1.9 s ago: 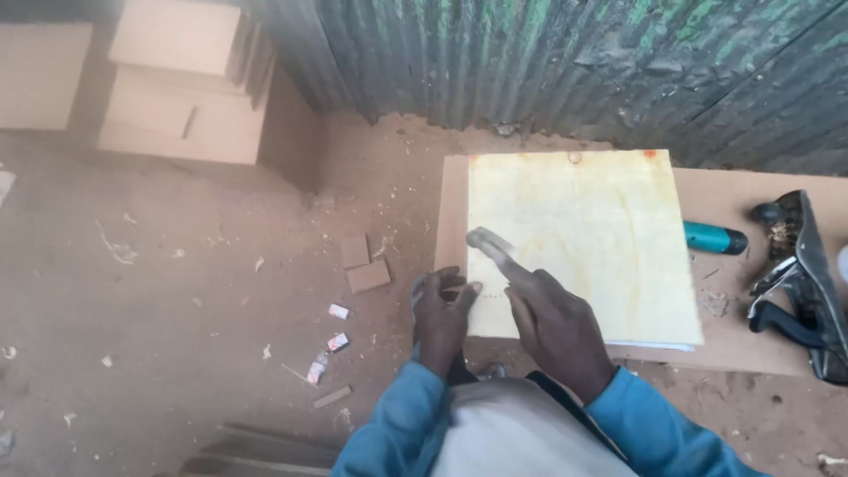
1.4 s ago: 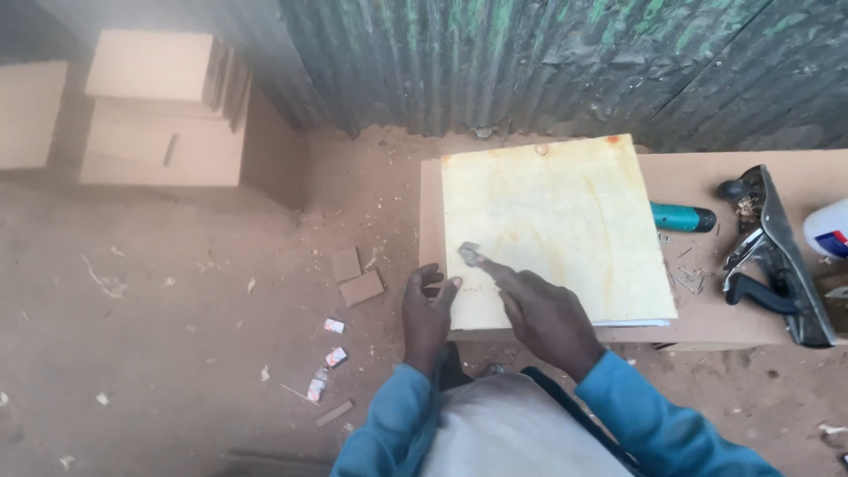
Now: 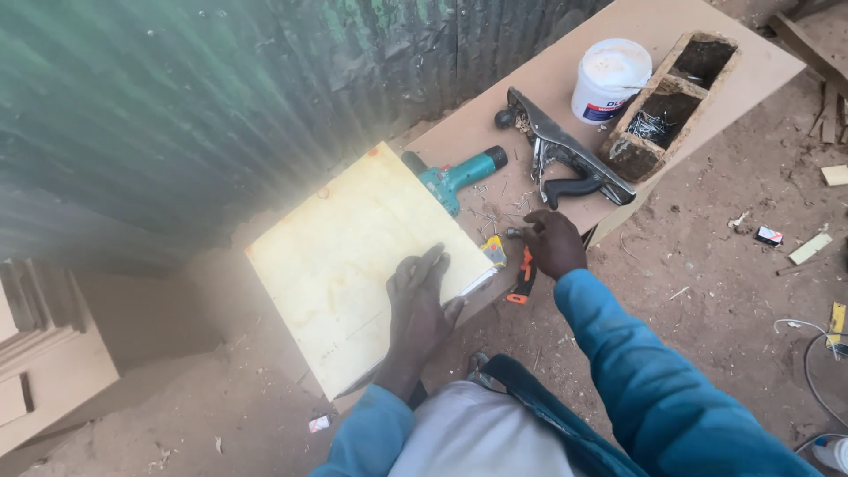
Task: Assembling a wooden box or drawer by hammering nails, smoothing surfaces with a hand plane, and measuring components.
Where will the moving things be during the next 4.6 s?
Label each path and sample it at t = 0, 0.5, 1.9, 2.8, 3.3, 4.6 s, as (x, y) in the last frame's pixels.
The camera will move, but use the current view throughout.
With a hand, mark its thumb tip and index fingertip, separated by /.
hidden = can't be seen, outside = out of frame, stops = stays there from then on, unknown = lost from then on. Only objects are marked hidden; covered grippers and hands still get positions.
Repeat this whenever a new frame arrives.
small steel nail: hidden hidden (481, 209) (471, 240) (483, 244) (489, 249)
left hand: (463, 300)/(447, 259) (463, 299)/(446, 260) (455, 235)/(459, 219) (463, 237)/(469, 236) (480, 242)/(485, 245) (488, 250)/(497, 251)
right hand: (526, 230)/(527, 220) (489, 219)/(485, 221) (490, 210)/(487, 207) (535, 242)/(537, 243) (528, 276)/(535, 274) (529, 304)/(531, 257)

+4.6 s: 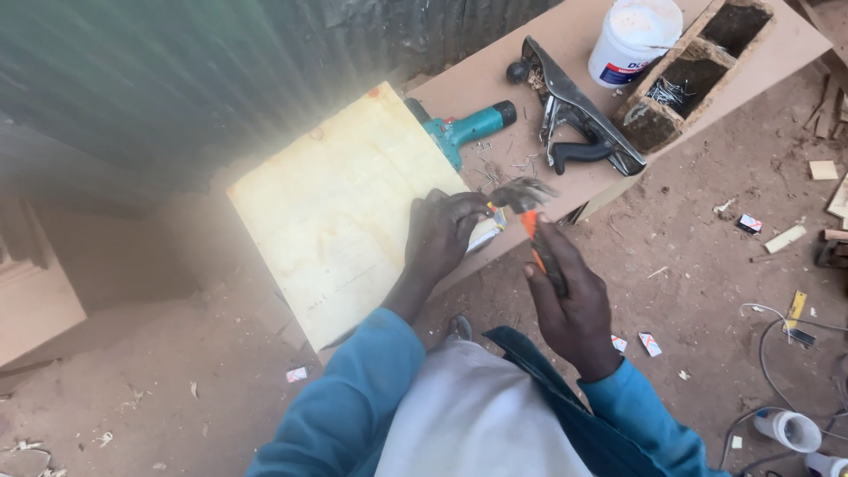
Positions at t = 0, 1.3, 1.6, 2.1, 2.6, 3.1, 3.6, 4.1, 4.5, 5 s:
claw hammer with orange and black handle: (531, 224) (551, 244) (533, 278) (539, 209) (531, 205) stops
left hand: (488, 211)/(497, 213) (484, 248)/(480, 207) (485, 245)/(482, 207) (483, 250)/(482, 201) (396, 135)/(381, 109) (406, 97)/(359, 93) (411, 94)/(363, 89) (412, 95)/(364, 96) (424, 109)/(365, 104) (414, 107)/(368, 94)
right hand: (530, 269)/(540, 218) (547, 278)/(555, 246) (530, 286)/(518, 281) (534, 215)/(528, 219) (481, 253)/(498, 213) (476, 251)/(500, 210) (479, 249)/(488, 218) (482, 244)/(490, 215) stops

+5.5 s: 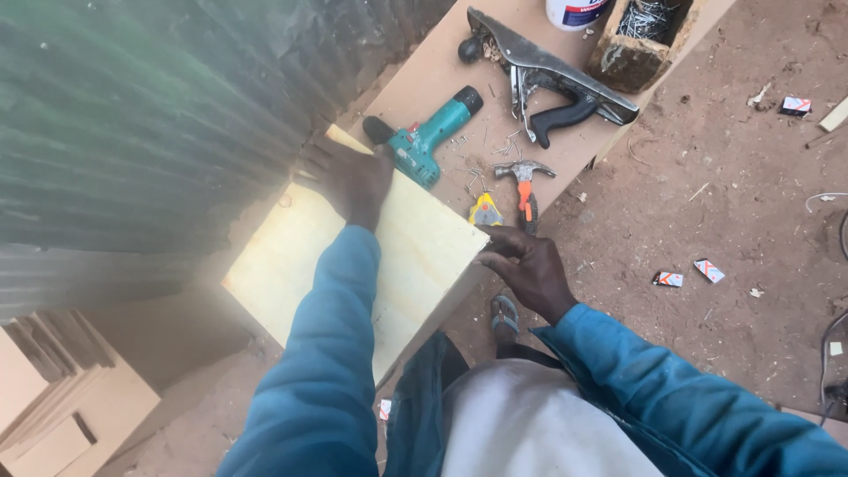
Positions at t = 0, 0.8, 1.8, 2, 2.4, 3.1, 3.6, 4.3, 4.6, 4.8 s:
claw hammer with orange and black handle: (525, 191) (525, 191) (525, 191) (523, 191) (540, 176) (478, 251) (464, 242) (475, 259) (459, 257) (427, 258)
left hand: (377, 146)/(318, 135) (378, 145)/(314, 130) (378, 141)/(311, 127) (375, 143)/(313, 132) (377, 140)/(314, 137) (385, 142)/(313, 138) (380, 142)/(334, 148) (378, 139)/(322, 142) (380, 141)/(336, 147) (379, 138)/(316, 134)
right hand: (476, 258)/(475, 226) (477, 263)/(485, 231) (493, 253)/(488, 233) (505, 225)/(530, 208) (532, 205)/(548, 186) (518, 292)/(500, 244) (523, 281)/(508, 231) (527, 284)/(520, 288) (519, 285)/(513, 254) (518, 271)/(513, 226)

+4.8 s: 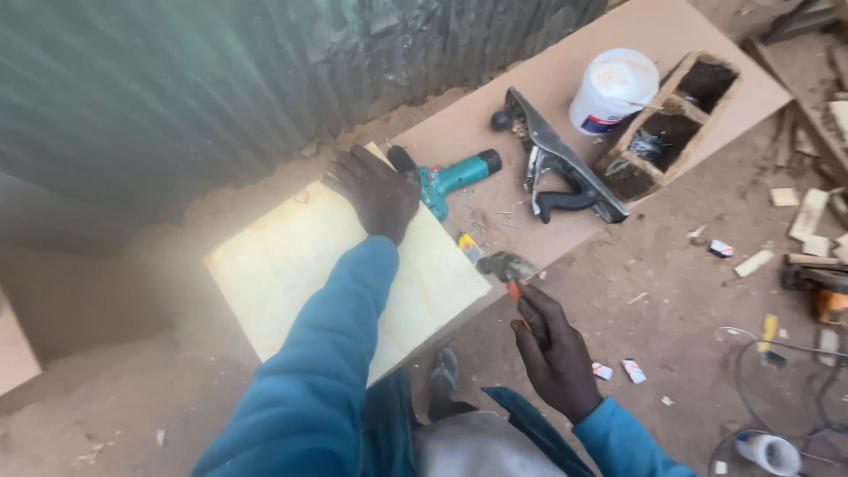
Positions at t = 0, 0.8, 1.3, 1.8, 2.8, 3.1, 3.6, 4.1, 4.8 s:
claw hammer with orange and black handle: (515, 290) (521, 214) (619, 89) (695, 58) (695, 58) (695, 58) (567, 105) (548, 142) outside
small steel nail: hidden hidden hidden hidden (506, 178) (455, 170) (377, 158) stops
left hand: (407, 171)/(352, 149) (397, 169)/(370, 163) (400, 171)/(354, 159) (432, 211)/(386, 187) (511, 193)/(507, 181) (449, 201)/(446, 185) (373, 162)/(373, 157) (378, 165)/(387, 158) (379, 163)/(387, 160)
right hand: (517, 326)/(522, 285) (548, 267)/(546, 259) (531, 193)/(522, 187) (501, 225)/(493, 219) (516, 185)/(507, 188) (514, 178)/(512, 181) (516, 221)/(496, 186) (502, 234)/(518, 215) (511, 149)/(500, 127)

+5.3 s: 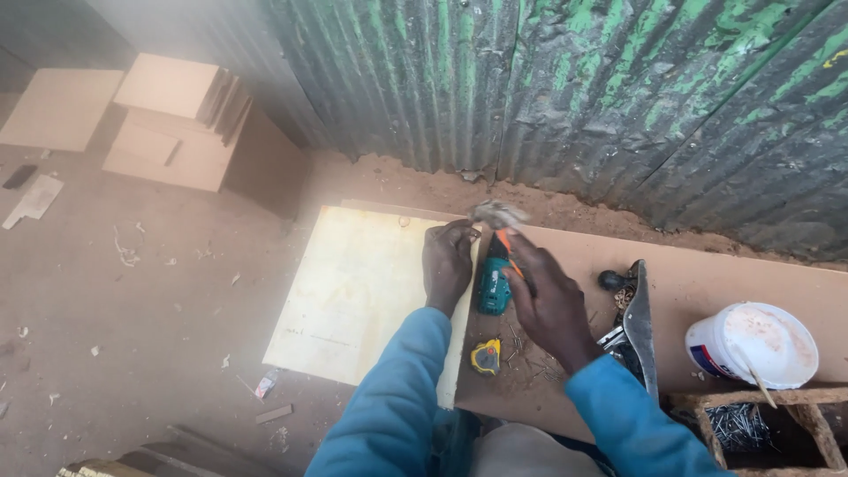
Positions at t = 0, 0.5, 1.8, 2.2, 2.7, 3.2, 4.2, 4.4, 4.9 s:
claw hammer with orange and black handle: (505, 241) (490, 231) (454, 268) (484, 287) (572, 404) (612, 403) (641, 400) (637, 393) (637, 380)
left hand: (472, 236)/(476, 239) (465, 238)/(475, 242) (457, 234)/(472, 227) (451, 242)/(471, 230) (456, 241)/(468, 222) (485, 278)/(489, 272) (539, 352)/(543, 349) (547, 355)/(544, 353) (541, 309)/(549, 304)
right hand: (502, 272)/(507, 227) (500, 271)/(497, 231) (498, 280)/(496, 254) (505, 282)/(501, 242) (575, 368)/(582, 349) (587, 372)/(597, 351) (592, 383)/(597, 360) stops

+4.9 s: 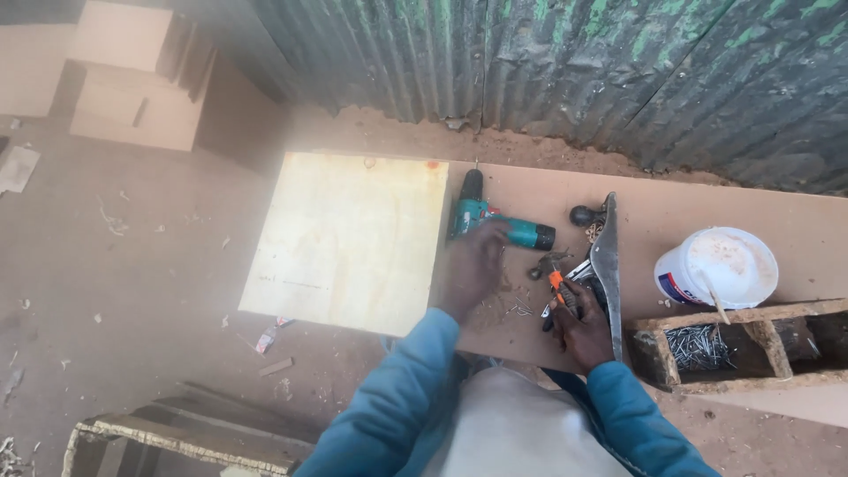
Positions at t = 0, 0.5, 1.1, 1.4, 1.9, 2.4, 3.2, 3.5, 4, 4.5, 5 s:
claw hammer with orange and black handle: (556, 281) (548, 259) (477, 189) (448, 205) (442, 194) (445, 207) (505, 236) (586, 288) (591, 298) stops
small steel nail: (505, 238) (431, 211) (430, 210) (432, 212) hidden hidden hidden hidden hidden hidden hidden
left hand: (501, 238)/(509, 233) (432, 211)/(437, 207) (429, 211)/(436, 212) (425, 211)/(437, 213) (409, 212)/(425, 198) (415, 216)/(427, 195) (430, 221)/(445, 213) (493, 287)/(493, 287) (512, 309)/(510, 309) (524, 313)/(522, 311) (482, 275)/(492, 265)
right hand: (554, 304)/(559, 285) (549, 283)/(555, 260) (475, 235)/(471, 179) (457, 238)/(449, 194) (446, 232)/(452, 178) (451, 242)/(442, 202) (513, 272)/(516, 236) (583, 306)/(595, 275) (584, 324)/(595, 291) (574, 330)/(585, 294) (580, 326)/(590, 291)

